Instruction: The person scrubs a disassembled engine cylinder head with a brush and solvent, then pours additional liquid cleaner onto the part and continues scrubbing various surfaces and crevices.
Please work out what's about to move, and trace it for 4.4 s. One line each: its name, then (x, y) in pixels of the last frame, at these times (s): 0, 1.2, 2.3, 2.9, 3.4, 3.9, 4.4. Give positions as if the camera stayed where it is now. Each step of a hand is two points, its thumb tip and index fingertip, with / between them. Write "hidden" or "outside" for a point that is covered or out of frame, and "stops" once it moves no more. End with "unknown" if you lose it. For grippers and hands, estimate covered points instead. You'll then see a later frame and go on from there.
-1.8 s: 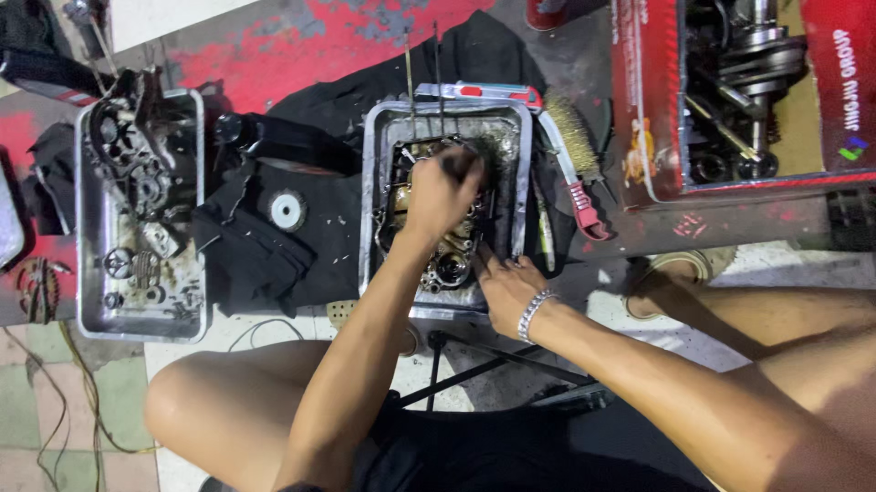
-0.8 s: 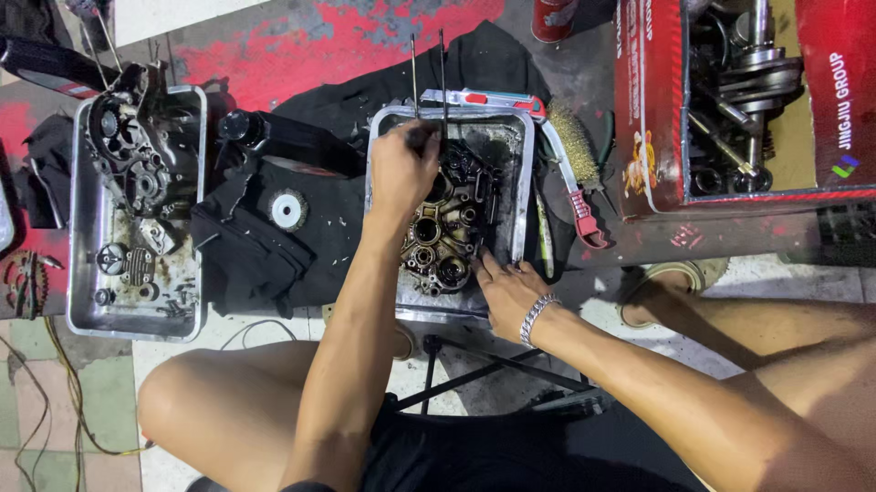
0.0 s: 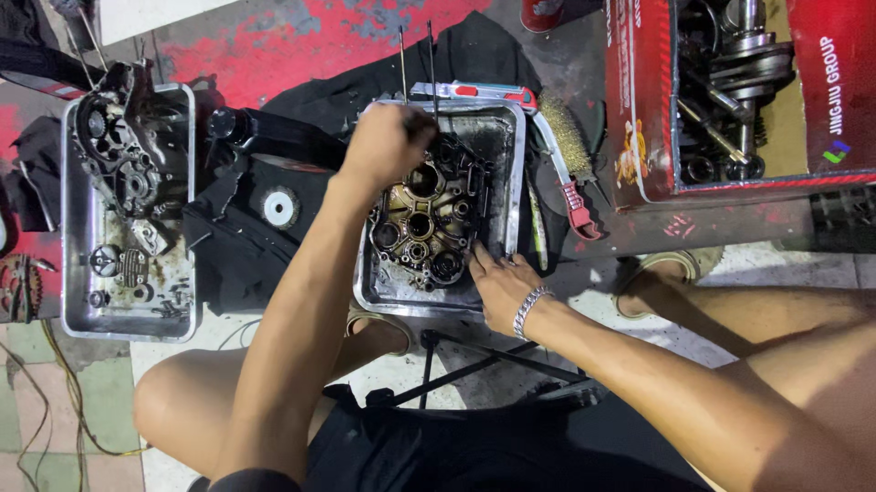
black-handled paintbrush: (418, 128) (502, 180) (536, 142) (531, 126) (538, 121) (536, 196) (536, 191)
left hand: (433, 131)/(430, 123) (472, 202)/(480, 170) (431, 262)/(419, 216) (435, 258)/(426, 213) stops
right hand: (495, 307)/(474, 253) (493, 167)/(509, 157) (528, 139)/(531, 149) (518, 131)/(527, 141) (523, 128)/(529, 138) (526, 199)/(530, 192) (527, 189)/(530, 181)

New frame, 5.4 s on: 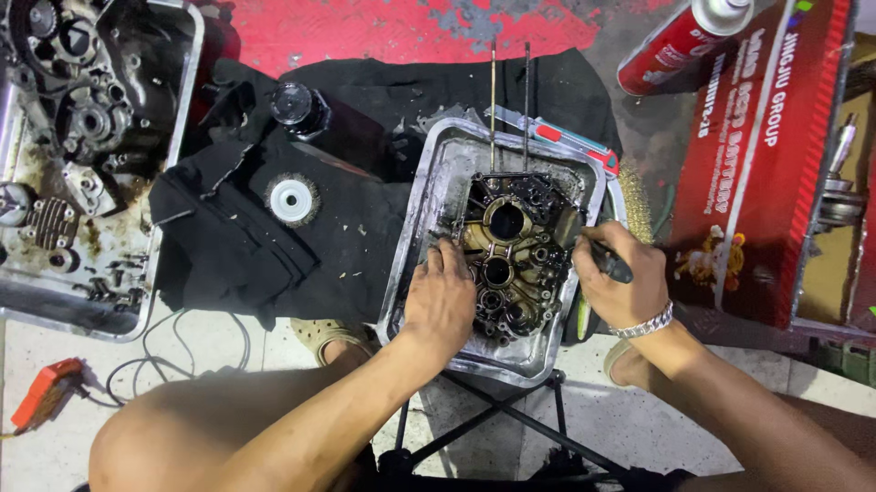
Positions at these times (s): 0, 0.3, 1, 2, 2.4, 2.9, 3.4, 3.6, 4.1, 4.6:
black-handled paintbrush: (591, 246) (594, 242) (594, 238) (568, 220) (541, 170) (528, 168) (528, 162) (522, 163) (522, 172) (531, 166)
left hand: (454, 297)/(449, 245) (454, 295)/(449, 245) (455, 297)/(451, 245) (463, 301)/(451, 254) (470, 290)/(458, 259) (474, 290)/(461, 257) stops
right hand: (580, 240)/(588, 234) (583, 236)/(589, 232) (585, 229)/(591, 231) (556, 206)/(555, 210) (534, 178)/(540, 171) (523, 178)/(522, 165) (516, 172)/(517, 160) (515, 173)/(512, 157) (515, 180)/(508, 164) (521, 174)/(519, 161)

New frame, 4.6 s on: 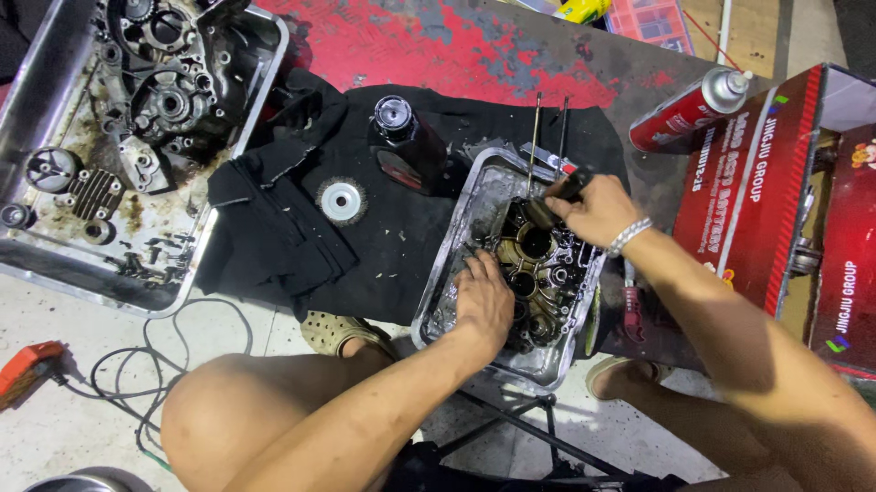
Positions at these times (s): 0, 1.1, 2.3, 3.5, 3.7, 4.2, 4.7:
black-handled paintbrush: (558, 197) (557, 195) (541, 201) (570, 204) (571, 198) (555, 208) (548, 199)
right hand: (551, 202)/(548, 192) (552, 196)/(576, 201) (531, 198)/(534, 193) (567, 207)/(569, 206) (567, 203)/(564, 197) (549, 212)/(549, 209) (547, 197)/(554, 202)

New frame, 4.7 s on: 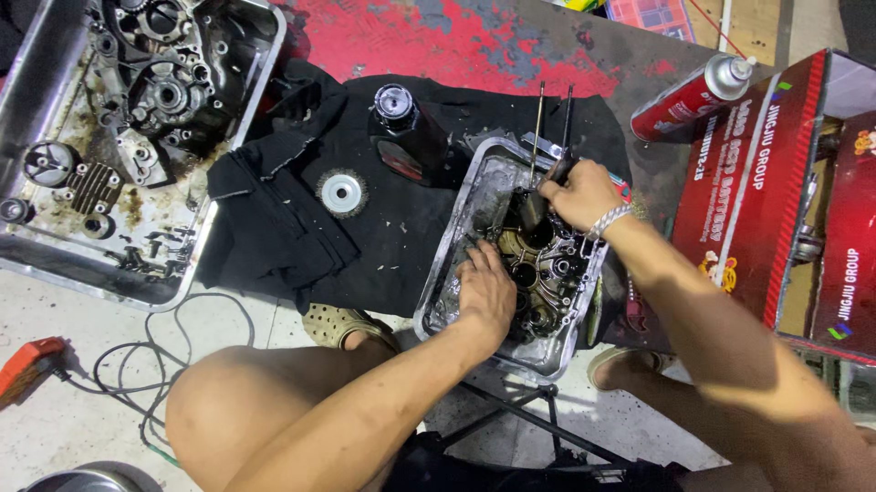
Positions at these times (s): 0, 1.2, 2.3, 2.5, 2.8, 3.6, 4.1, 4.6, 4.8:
black-handled paintbrush: (546, 187) (540, 180) (544, 224) (540, 218) (538, 219) (542, 253) (545, 234) (534, 244) (539, 238)
left hand: (497, 287)/(488, 262) (496, 289)/(488, 262) (493, 286)/(483, 257) (494, 286)/(485, 259) (493, 288)/(484, 259) (485, 284)/(483, 239) (474, 261)/(472, 246) (477, 246)/(481, 232) (478, 245)/(485, 230)
right hand: (546, 185)/(552, 191) (538, 184)/(541, 182) (534, 222)/(540, 218) (530, 218)/(534, 214) (525, 221)/(535, 215) (529, 252)/(530, 251) (535, 235)/(535, 232) (525, 240)/(525, 243) (528, 238)/(530, 241)

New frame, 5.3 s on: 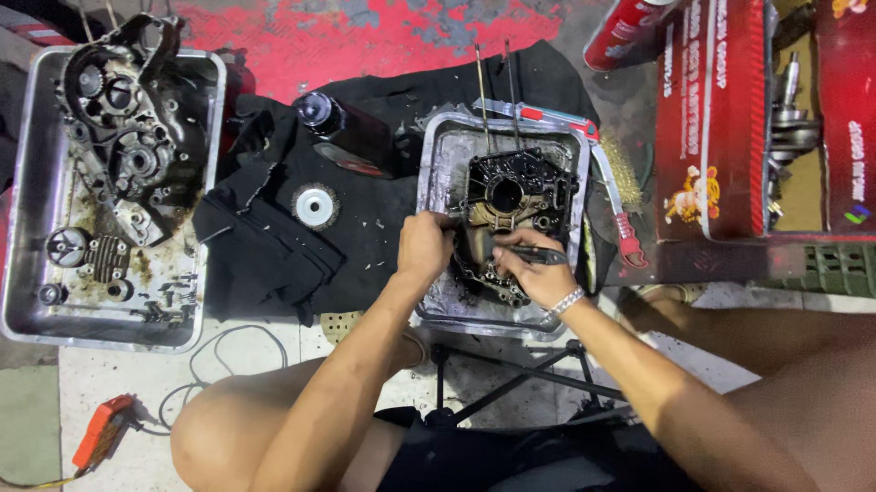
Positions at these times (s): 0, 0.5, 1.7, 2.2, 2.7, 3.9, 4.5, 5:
black-handled paintbrush: (509, 250) (511, 211) (495, 244) (490, 250) (476, 254) (475, 247) (476, 244) (466, 248)
left hand: (447, 233)/(452, 220) (447, 231)/(452, 219) (454, 238)/(457, 226) (456, 237)/(453, 227) (474, 284)/(469, 257) (485, 253)/(488, 237) (487, 252)/(490, 242) (478, 256)/(478, 249)
right hand: (493, 253)/(494, 247) (500, 213)/(501, 208) (494, 267)/(489, 260) (497, 266)/(493, 264) (493, 269)/(497, 258) (553, 304)/(528, 251) (551, 315)/(522, 261) (550, 310)/(523, 259)

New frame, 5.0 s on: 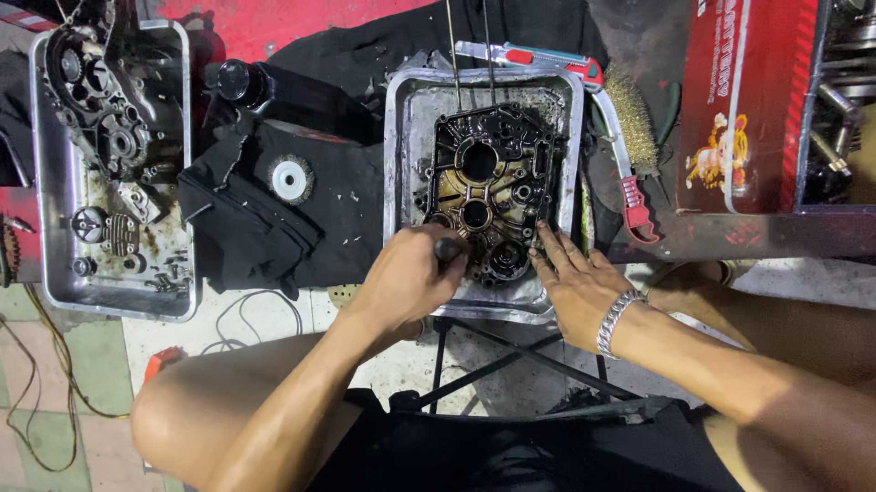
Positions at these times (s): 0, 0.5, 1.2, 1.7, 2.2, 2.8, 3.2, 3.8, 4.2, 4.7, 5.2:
black-handled paintbrush: (449, 250) (456, 266) (424, 228) (421, 209) (430, 199) (466, 195) (480, 190) (481, 189) (485, 198) (485, 183) (474, 185)
left hand: (462, 261)/(465, 250) (468, 273)/(470, 260) (439, 223)/(431, 214) (436, 205)/(430, 195) (440, 199)/(436, 200) (458, 208)/(461, 201) (471, 208)/(480, 190) (472, 203)/(485, 187) (470, 212)/(484, 194) (500, 196)/(502, 181) (499, 193)/(479, 202)

